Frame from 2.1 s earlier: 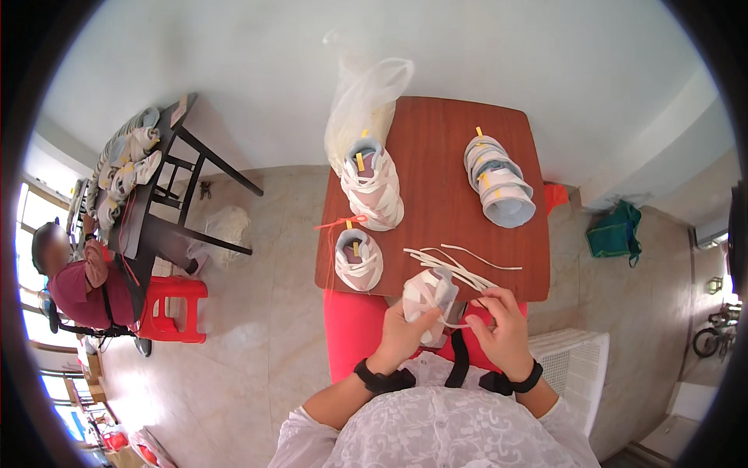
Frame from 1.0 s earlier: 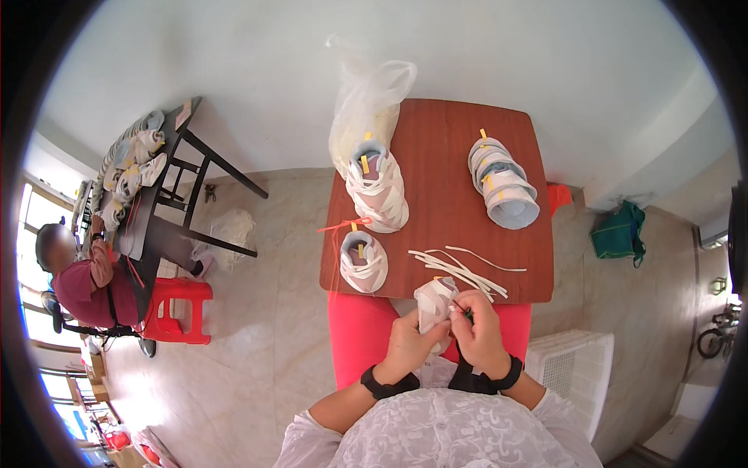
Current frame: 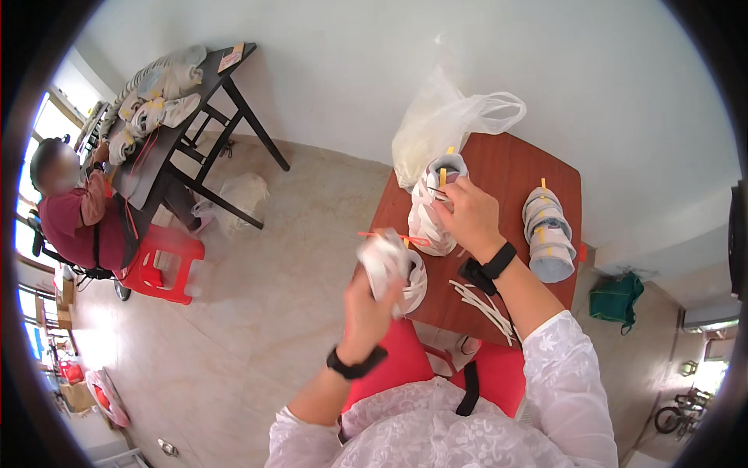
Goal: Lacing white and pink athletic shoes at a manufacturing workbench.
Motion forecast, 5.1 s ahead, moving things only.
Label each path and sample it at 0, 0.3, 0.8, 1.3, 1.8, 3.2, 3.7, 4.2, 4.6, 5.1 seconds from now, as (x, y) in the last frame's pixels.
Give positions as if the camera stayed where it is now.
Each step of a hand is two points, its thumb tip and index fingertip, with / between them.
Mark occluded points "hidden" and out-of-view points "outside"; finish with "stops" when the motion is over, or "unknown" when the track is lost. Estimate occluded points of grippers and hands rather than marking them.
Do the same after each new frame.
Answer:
white and pink shoe upper: (385, 264) (409, 179) (413, 175) (409, 178) (410, 180) (410, 180) (411, 186) (410, 185) (409, 187) (391, 185)
black lacing hook tool: (438, 191) (441, 191) (448, 193) (488, 197) (487, 204) (449, 200) (470, 190) (463, 185) hidden hidden
white shoelace: (460, 252) (443, 254) (447, 250) (469, 234) (473, 254) (457, 251) (470, 231) (472, 234) (480, 251) (469, 255)
left hand: (403, 281)/(396, 271) (427, 202)/(416, 189) (433, 203)/(423, 189) (430, 204)/(419, 188) (433, 205)/(419, 189) (431, 208)/(420, 194) (440, 211)/(419, 193) (441, 211)/(417, 194) (438, 210)/(416, 191) (418, 207)/(398, 191)
right hand: (439, 200)/(445, 193) (442, 203)/(449, 197) (442, 204)/(449, 197) (472, 198)/(473, 192) (473, 207)/(476, 203) (448, 216)/(455, 206) (467, 200)/(466, 181) (463, 201)/(468, 185) (480, 177)/(479, 191) (460, 187)/(471, 197)

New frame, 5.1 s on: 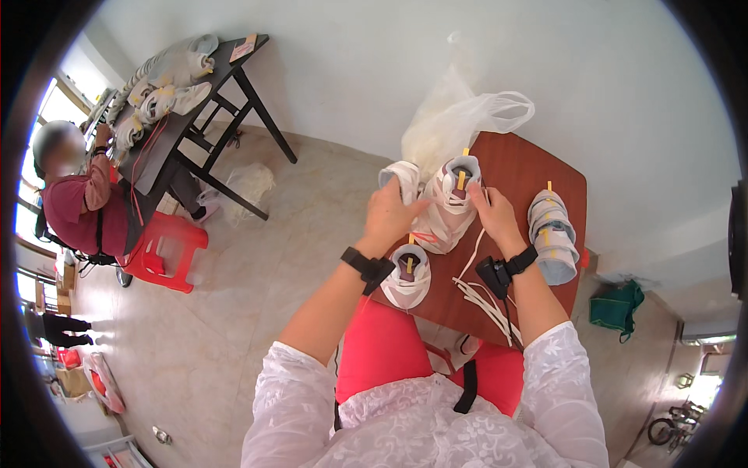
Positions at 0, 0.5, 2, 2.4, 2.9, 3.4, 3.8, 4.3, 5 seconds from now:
white and pink shoe upper: (400, 181) (353, 257) (460, 338) (462, 334) (466, 332) (465, 333) (469, 328) (469, 333) (464, 334)
white shoelace: (473, 254) (493, 271) (484, 377) (482, 378) (475, 386) (475, 385) (486, 347) (483, 352) (488, 349)
left hand: (426, 204)/(406, 188) (365, 270)/(363, 256) (458, 346)/(461, 329) (456, 347)/(460, 324) (458, 352)/(464, 329) (459, 350)/(461, 328) (464, 350)/(466, 328) (466, 350)/(467, 333) (458, 349)/(461, 335)
right hand: (468, 186)/(478, 196) (511, 222)/(499, 226) (480, 359)/(485, 353) (491, 346)/(492, 346) (481, 349)/(483, 347) (478, 350)/(482, 348) (478, 350)/(483, 347) (477, 354)/(484, 348) (487, 360)/(491, 356)

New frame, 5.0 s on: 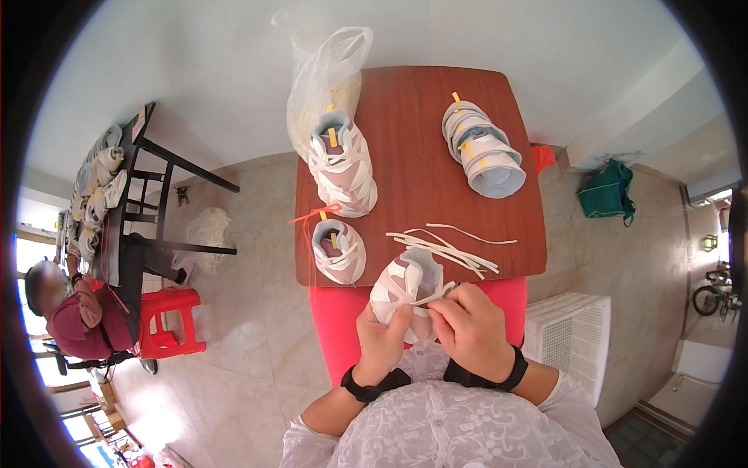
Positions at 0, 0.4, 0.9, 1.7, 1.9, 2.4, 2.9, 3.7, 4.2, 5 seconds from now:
white and pink shoe upper: (407, 290) (406, 290) (411, 287) (404, 263) (403, 265) (407, 264) (402, 263) (422, 294) (418, 285) (420, 283)
white shoelace: (430, 298) (422, 303) (417, 311) (417, 293) (417, 288) (417, 277) (415, 285) (429, 311) (424, 303) (429, 304)
left hand: (406, 307)/(404, 291) (407, 309)/(403, 290) (405, 307)/(408, 292) (400, 288)/(400, 278) (402, 287)/(403, 277) (406, 279)/(407, 267) (392, 271)/(394, 257) (415, 297)/(416, 273) (414, 290)/(413, 267) (415, 292)/(413, 267)
right hand: (436, 311)/(435, 306) (435, 321)/(434, 314) (429, 318)/(430, 312) (414, 298)/(418, 297) (415, 296)/(420, 294) (430, 296)/(429, 288) (443, 286)/(443, 277) (428, 302)/(427, 295) (433, 285)/(438, 277) (431, 290)/(427, 280)

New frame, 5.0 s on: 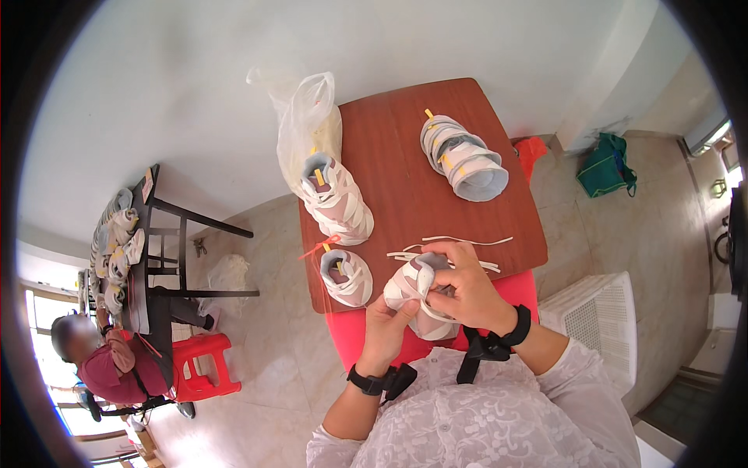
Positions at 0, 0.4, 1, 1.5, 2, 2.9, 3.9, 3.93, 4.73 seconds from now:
white and pink shoe upper: (420, 294) (423, 296) (423, 295) (416, 296) (410, 298) (413, 297) (412, 294) (412, 295) (395, 282)
white shoelace: (431, 311) (436, 316) (431, 311) (422, 313) (405, 328) (421, 324) (422, 315) (422, 317) (406, 304)
left hand: (416, 302)/(412, 280) (419, 303)/(418, 284) (418, 304)/(415, 284) (411, 302)/(409, 282) (392, 307)/(399, 283) (405, 302)/(407, 280) (406, 297)/(407, 278) (407, 297)/(408, 279) (387, 292)/(385, 271)
right hand: (430, 298)/(425, 289) (436, 283)/(439, 276) (429, 295)/(424, 280) (425, 299)/(418, 282) (428, 275)/(420, 272) (427, 297)/(418, 288) (423, 295)/(418, 281) (425, 297)/(418, 283) (441, 291)/(442, 273)

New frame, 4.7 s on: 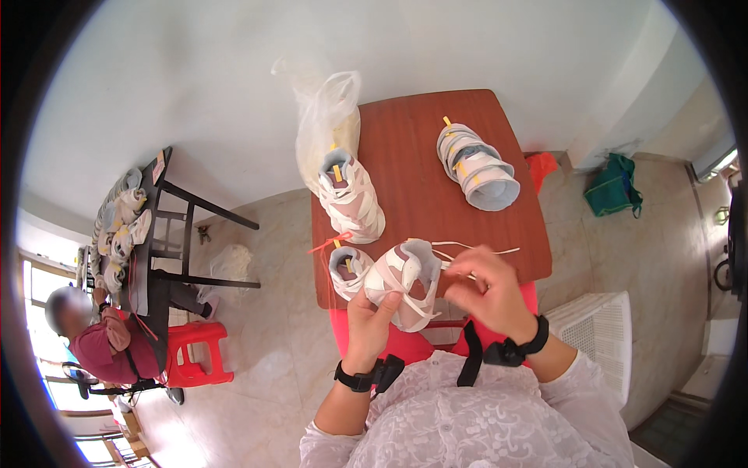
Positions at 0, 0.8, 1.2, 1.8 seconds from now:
right hand: (450, 293)/(452, 276) (439, 287)/(439, 275) (431, 283)/(436, 278) (419, 289)/(420, 283)

